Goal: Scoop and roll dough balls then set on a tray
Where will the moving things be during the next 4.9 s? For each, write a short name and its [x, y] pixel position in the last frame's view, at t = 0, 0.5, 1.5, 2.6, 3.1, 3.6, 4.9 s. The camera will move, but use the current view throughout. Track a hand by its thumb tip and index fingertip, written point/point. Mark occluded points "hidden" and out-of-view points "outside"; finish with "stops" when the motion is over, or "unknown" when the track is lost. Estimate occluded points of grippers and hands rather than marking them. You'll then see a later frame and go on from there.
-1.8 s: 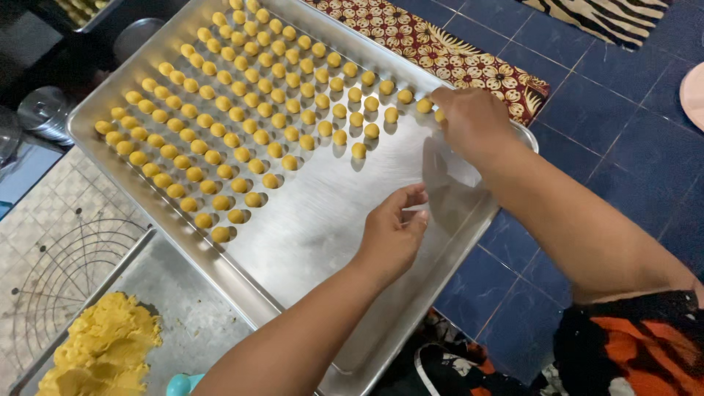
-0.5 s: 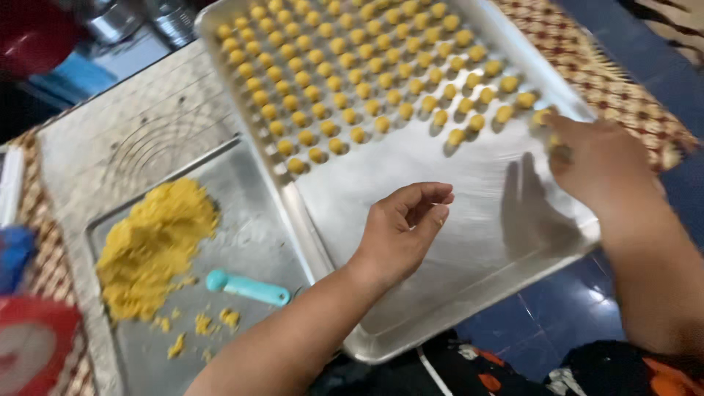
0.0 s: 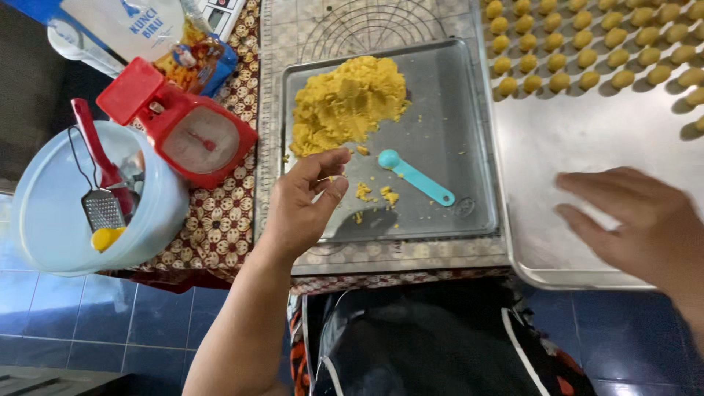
turquoise measuring spoon: [416, 178] [377, 198] [329, 225] [378, 240] [384, 233] [369, 252] [375, 225]
left hand: [348, 189]/[350, 161] [309, 244]/[293, 207] [298, 245]/[279, 213] [356, 229]/[372, 232] [325, 220]/[340, 196] [346, 226]/[338, 195] [341, 227]/[350, 206]
right hand: [563, 211]/[563, 187] [403, 222]/[397, 214] [359, 237]/[356, 228] [385, 250]/[393, 273] [394, 246]/[389, 253] [385, 263]/[372, 249] [382, 235]/[388, 252]

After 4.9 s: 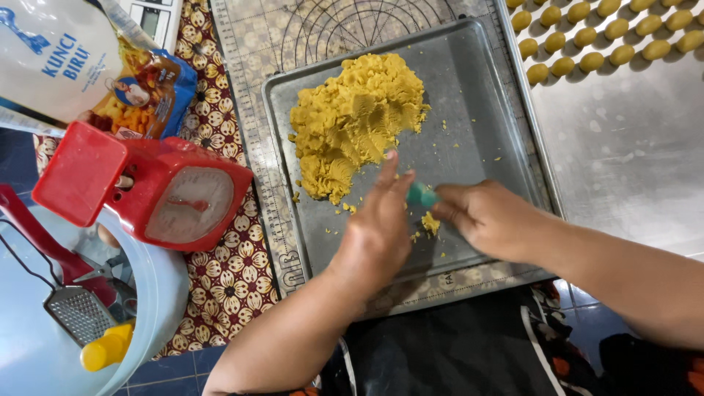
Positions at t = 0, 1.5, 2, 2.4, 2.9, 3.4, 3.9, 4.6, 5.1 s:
turquoise measuring spoon: [433, 200] hidden [472, 205] stops
left hand: [397, 205]/[407, 179] [366, 218]/[380, 157] [333, 204]/[283, 212] [311, 182]/[308, 202] [305, 221]/[362, 140] [309, 305]/[299, 209] [304, 296]/[295, 236] [305, 190]/[394, 171] [304, 186]/[383, 153]
right hand: [437, 210]/[440, 228] [347, 263]/[322, 153] [320, 324]/[284, 228] [337, 321]/[297, 228] [364, 300]/[323, 209] [346, 321]/[298, 237] [336, 352]/[281, 278] [334, 280]/[319, 160] [391, 234]/[350, 185]

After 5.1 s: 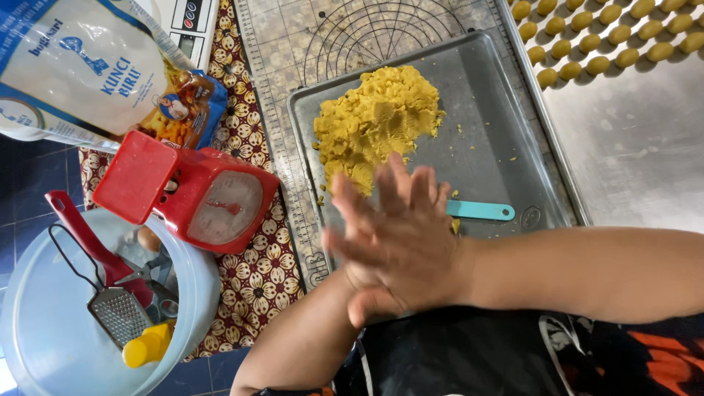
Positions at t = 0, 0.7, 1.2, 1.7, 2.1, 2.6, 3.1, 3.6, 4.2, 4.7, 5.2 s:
turquoise measuring spoon: [468, 209] [468, 209] [468, 209] [468, 209] [468, 209] [468, 209] [473, 206] [459, 121] [454, 116] [450, 162] [458, 195]
yellow dough ball: [406, 237] [416, 232] [397, 230] [432, 214] [596, 138] [566, 153] [576, 148] stops
left hand: [333, 194]/[408, 162] [333, 202]/[436, 162] [328, 194]/[408, 154] [359, 195]/[432, 164] [474, 228]/[481, 214] [554, 237]/[553, 199] [410, 183]/[414, 155] [410, 183]/[395, 151] [415, 190]/[397, 156] [417, 190]/[402, 152] [438, 202]/[439, 179]
right hand: [420, 235]/[384, 189] [383, 261]/[383, 159] [408, 238]/[396, 220] [445, 242]/[423, 231] [587, 153]/[588, 146] [575, 163]/[578, 165] [499, 215]/[491, 200] [476, 154]/[467, 137] [472, 137]/[461, 128] [480, 177]/[463, 171] [462, 208]/[440, 200]

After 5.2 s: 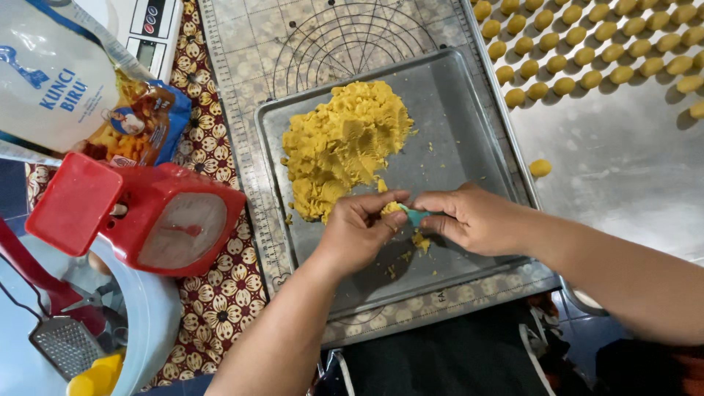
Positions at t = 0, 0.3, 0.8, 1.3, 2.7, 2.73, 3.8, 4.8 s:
turquoise measuring spoon: [422, 217] [426, 212] [433, 218] [428, 217] [424, 190] [424, 190] hidden [422, 217]
yellow dough ball: [393, 210] [399, 212] [404, 220] [405, 216] [381, 203] [381, 204] [371, 219] hidden
left hand: [405, 220]/[407, 196] [417, 232]/[411, 186] [396, 207]/[402, 205] [416, 229]/[413, 207] [388, 205]/[402, 208] [386, 204]/[400, 209] [369, 195]/[389, 157] [282, 196]/[368, 176]
right hand: [428, 228]/[407, 219] [423, 220]/[405, 224] [429, 225]/[430, 239] [426, 227]/[422, 236] [430, 216]/[432, 193] [431, 217]/[432, 192] [386, 243]/[359, 166] [335, 316]/[298, 221]

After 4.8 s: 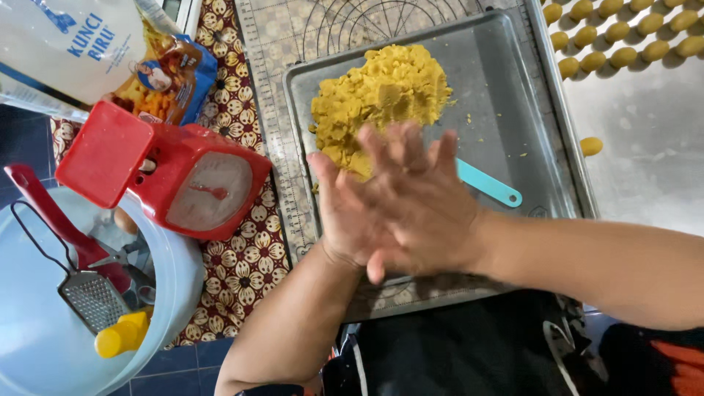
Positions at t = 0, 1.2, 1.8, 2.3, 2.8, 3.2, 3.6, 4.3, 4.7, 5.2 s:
yellow dough ball: hidden [424, 204] [406, 231] [406, 227] [407, 222] [407, 219] [404, 215] [544, 162] [603, 120] [585, 124]
left hand: [318, 161]/[413, 142] [352, 171]/[413, 123] [341, 169]/[437, 155] [327, 275]/[327, 186] [343, 177]/[445, 149] [337, 169]/[438, 140] [338, 169]/[441, 144] [418, 184]/[474, 173] [512, 213]/[515, 208] [574, 219]/[578, 177]
right hand: [369, 287]/[336, 186] [364, 273]/[363, 166] [400, 218]/[383, 120] [389, 255]/[392, 143] [377, 338]/[337, 246] [392, 234]/[364, 123] [423, 217]/[424, 199] [542, 185]/[536, 148] [602, 136]/[601, 117] [590, 132]/[588, 128]

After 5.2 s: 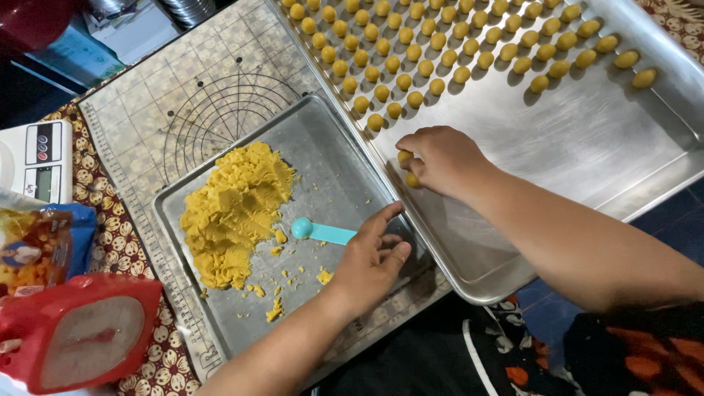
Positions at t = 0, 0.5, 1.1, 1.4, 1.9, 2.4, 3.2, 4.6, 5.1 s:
turquoise measuring spoon: [332, 233] [332, 233] [316, 221] [289, 215] [249, 275] [290, 257] [304, 262] [309, 273] [310, 226]
yellow dough ball: hidden hidden hidden hidden hidden hidden [265, 268] [262, 288] [234, 267]
left hand: [406, 250]/[401, 212] [371, 254]/[374, 219] [215, 274]/[205, 248] [204, 294]/[182, 267] [193, 294]/[198, 267] [214, 285]/[204, 262] [278, 269]/[279, 251] [269, 294]/[270, 270] [250, 269]/[249, 253]
right hand: [408, 166]/[407, 162] [401, 158]/[383, 136] [333, 240]/[327, 234] [290, 239]/[290, 228] [254, 285]/[232, 278] [300, 283]/[296, 278] [287, 277]/[307, 288] [292, 292]/[317, 304] [333, 261]/[315, 246]

